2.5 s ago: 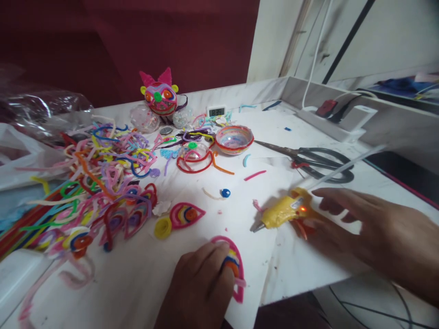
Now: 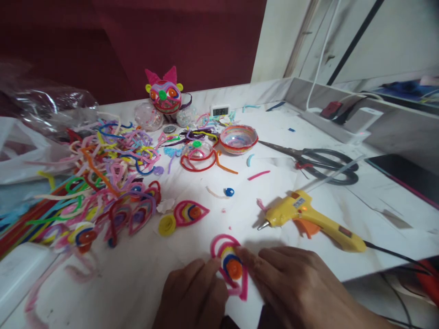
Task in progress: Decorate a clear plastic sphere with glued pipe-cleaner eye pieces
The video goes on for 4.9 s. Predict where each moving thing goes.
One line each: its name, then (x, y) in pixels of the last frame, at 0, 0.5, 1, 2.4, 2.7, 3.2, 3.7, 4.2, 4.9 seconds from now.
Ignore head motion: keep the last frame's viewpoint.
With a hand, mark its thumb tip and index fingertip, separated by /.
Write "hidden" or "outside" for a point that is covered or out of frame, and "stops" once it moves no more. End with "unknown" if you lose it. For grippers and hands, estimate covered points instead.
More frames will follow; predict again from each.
right hand: (254, 277)/(239, 270) (257, 274)/(240, 272) (256, 291)/(242, 302) (232, 239)/(236, 248) (231, 236)/(233, 243) (230, 237)/(231, 244) (273, 239)/(252, 238) (258, 239)/(241, 242) (260, 247)/(241, 247)

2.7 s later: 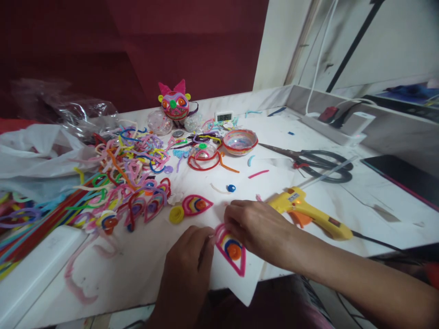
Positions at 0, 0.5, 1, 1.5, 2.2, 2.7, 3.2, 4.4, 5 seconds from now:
left hand: (211, 238)/(217, 238) (214, 237)/(220, 233) (216, 238)/(223, 230) (214, 237)/(222, 230) (216, 237)/(223, 233) (215, 237)/(221, 238) (215, 235)/(222, 239) (221, 261)/(222, 243) (216, 262)/(220, 245)
right hand: (232, 224)/(234, 230) (231, 225)/(232, 232) (262, 216)/(247, 218) (256, 227)/(241, 229) (257, 234)/(241, 235) (262, 236)/(233, 231) (259, 236)/(243, 238) unknown

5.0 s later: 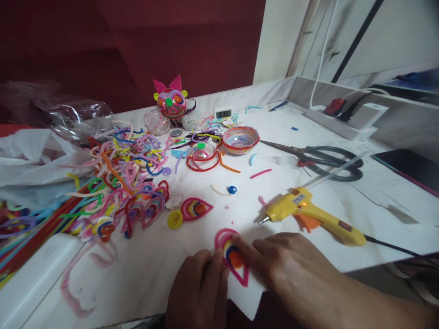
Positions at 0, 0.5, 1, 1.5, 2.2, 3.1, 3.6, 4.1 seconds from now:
left hand: (218, 271)/(221, 252) (219, 272)/(223, 253) (214, 270)/(221, 255) (220, 242)/(234, 238) (222, 242)/(235, 241) (228, 246)/(234, 245) stops
right hand: (255, 265)/(234, 246) (255, 262)/(236, 247) (256, 261)/(234, 246) (257, 257)/(237, 249) (252, 262)/(229, 239) (253, 265)/(230, 240) (258, 271)/(233, 243) (254, 276)/(234, 245)

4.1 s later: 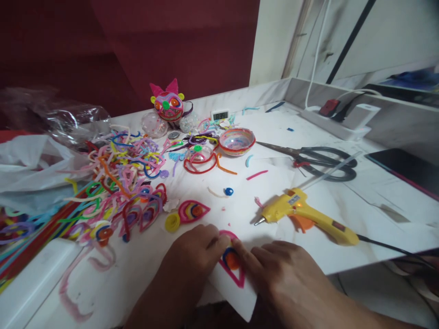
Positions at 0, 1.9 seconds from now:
yellow hot glue gun: (299, 206) (306, 199)
right hand: (251, 277)/(231, 246) (337, 212)/(322, 213)

